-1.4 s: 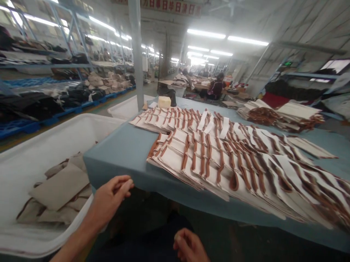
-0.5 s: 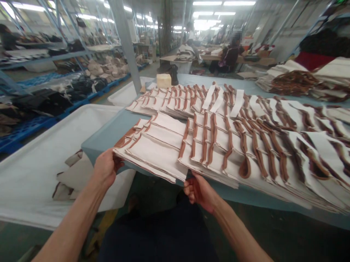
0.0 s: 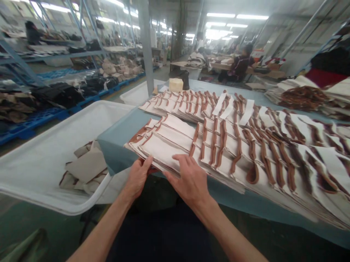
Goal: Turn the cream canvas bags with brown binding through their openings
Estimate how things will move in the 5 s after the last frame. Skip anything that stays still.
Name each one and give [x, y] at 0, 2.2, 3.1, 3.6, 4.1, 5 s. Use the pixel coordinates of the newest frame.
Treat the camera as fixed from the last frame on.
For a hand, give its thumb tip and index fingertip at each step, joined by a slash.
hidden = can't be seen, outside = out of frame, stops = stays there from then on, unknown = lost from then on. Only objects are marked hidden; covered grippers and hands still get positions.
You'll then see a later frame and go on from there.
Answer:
cream canvas bag with brown binding: [153, 156] [115, 146] hidden hidden outside outside
stack of cream canvas bags: [167, 138] [158, 144] [154, 138] [141, 135] [145, 136] [145, 136]
left hand: [157, 157]/[155, 157] [111, 145]/[121, 141] unknown
right hand: [166, 170]/[171, 163] [136, 161]/[133, 158] [143, 146]/[141, 147] [126, 163]/[132, 155] unknown

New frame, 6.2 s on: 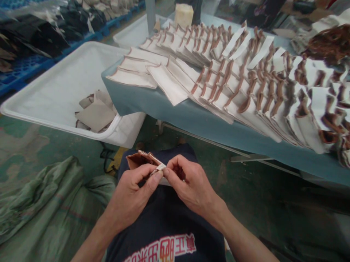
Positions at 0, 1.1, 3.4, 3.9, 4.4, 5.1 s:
cream canvas bag with brown binding: [152, 167] [161, 178] hidden hidden hidden [165, 199]
white fabric strip: [244, 47] [244, 47] [234, 50] [254, 32] [216, 89] [174, 177]
left hand: [160, 173]/[164, 181] [150, 161]/[151, 175] unknown
right hand: [163, 169]/[168, 177] [168, 185]/[177, 183] [239, 40]/[244, 42] [247, 15]/[246, 25] [207, 62]/[183, 83] [183, 182]/[175, 183]

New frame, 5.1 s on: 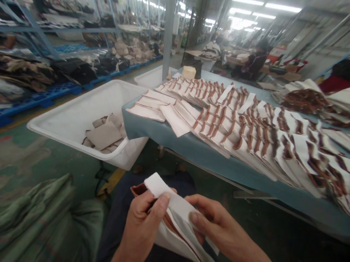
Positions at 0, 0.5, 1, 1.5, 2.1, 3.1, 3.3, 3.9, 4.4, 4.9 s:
cream canvas bag with brown binding: [170, 229] [179, 231] [165, 225] [155, 226] [158, 217] [154, 223] [155, 221] [153, 203] [152, 219] [151, 226]
white fabric strip: [178, 207] [193, 205] [181, 194] [167, 208] [168, 208] [173, 207] [173, 205] [173, 215] [162, 230] [164, 261]
left hand: [169, 192]/[175, 196] [174, 202]/[178, 218] [154, 214]/[150, 219] [154, 216]/[158, 223] [156, 210]/[166, 211] [151, 204]/[159, 209] [155, 204]/[159, 208] [152, 209]/[158, 218] [150, 209]/[148, 219] [152, 216]/[156, 235]
right hand: [187, 212]/[178, 215] [186, 202]/[182, 190] [175, 185]/[173, 197] [165, 206]/[163, 215] [164, 203]/[169, 214] [159, 203]/[165, 211] [160, 201]/[165, 208] [156, 208]/[163, 212] [153, 211]/[160, 218] [151, 229]/[152, 206]

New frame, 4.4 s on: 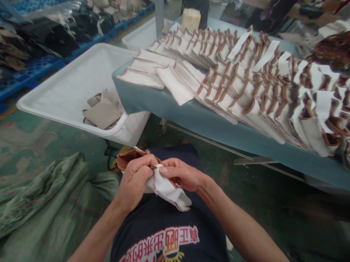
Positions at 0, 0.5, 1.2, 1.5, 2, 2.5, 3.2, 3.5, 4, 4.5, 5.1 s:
cream canvas bag with brown binding: [156, 180] [154, 185] [151, 184] [153, 188] [160, 188] [163, 190] [161, 198] [161, 206] [155, 208] [159, 204] [167, 202]
white fabric strip: [164, 186] [166, 199] [162, 203] [159, 201] [169, 207] [167, 209] [157, 210] [152, 216] [144, 224] [134, 233] [128, 230]
left hand: [153, 172]/[152, 181] [153, 176]/[160, 192] [145, 177]/[159, 184] [146, 178]/[162, 181] [153, 177]/[153, 192] [164, 180]/[152, 190] [147, 175]/[141, 195] [152, 193]/[140, 204] [158, 239]/outside [108, 168]/[105, 184] [171, 175]/[166, 184]
right hand: [155, 173]/[164, 180] [153, 187]/[153, 168] [157, 183]/[171, 182] [158, 178]/[165, 178] [176, 186]/[171, 190] [169, 182]/[171, 189] [158, 180]/[170, 191] [155, 193]/[166, 202] [163, 244]/[176, 209] [168, 205]/[183, 193] [181, 178]/[185, 183]

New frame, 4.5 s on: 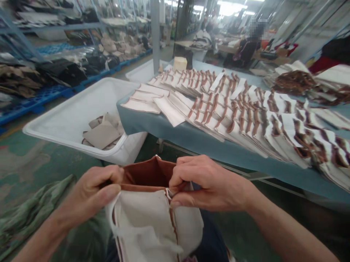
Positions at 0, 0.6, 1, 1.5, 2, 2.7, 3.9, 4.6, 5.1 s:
cream canvas bag with brown binding: [157, 211] [164, 210] [161, 208] [161, 205] [160, 206] [153, 212] [157, 208] [169, 211] [164, 209]
white fabric strip: [137, 237] [132, 234] [129, 233] [125, 231] hidden hidden hidden hidden hidden
left hand: [116, 181]/[110, 198] [167, 186]/[163, 195] [160, 179]/[156, 187] [153, 174]/[156, 183] [145, 183]/[160, 185] [152, 184]/[140, 206] [125, 179]/[119, 197] [169, 182]/[165, 189] [158, 178]/[160, 185]
right hand: [165, 208]/[177, 200] [175, 189]/[178, 192] [167, 182]/[171, 185] [172, 180]/[178, 182] [161, 188]/[166, 187] [161, 190]/[162, 196] [173, 186]/[183, 188] [166, 190]/[177, 189] [160, 186]/[167, 184]

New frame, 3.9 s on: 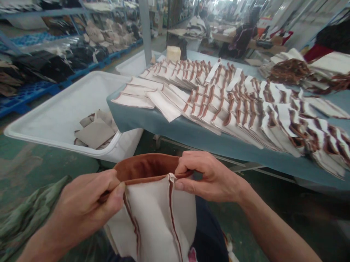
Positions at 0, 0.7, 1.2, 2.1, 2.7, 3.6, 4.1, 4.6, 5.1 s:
cream canvas bag with brown binding: [153, 211] [166, 214] [161, 212] [163, 215] [163, 215] [160, 218] [159, 222] [157, 223] [157, 224]
left hand: [118, 182]/[113, 201] [165, 183]/[161, 191] [154, 179]/[156, 186] [156, 178]/[155, 187] [149, 180]/[153, 190] [146, 183]/[144, 195] [144, 182]/[148, 195] [146, 189]/[143, 200] [145, 188]/[146, 193]
right hand: [169, 187]/[180, 187] [161, 193]/[174, 189] [155, 189]/[164, 184] [161, 177]/[170, 186] [159, 179]/[171, 188] [157, 179]/[167, 190] [157, 180]/[167, 190] [153, 183]/[167, 193] [155, 190]/[159, 197]

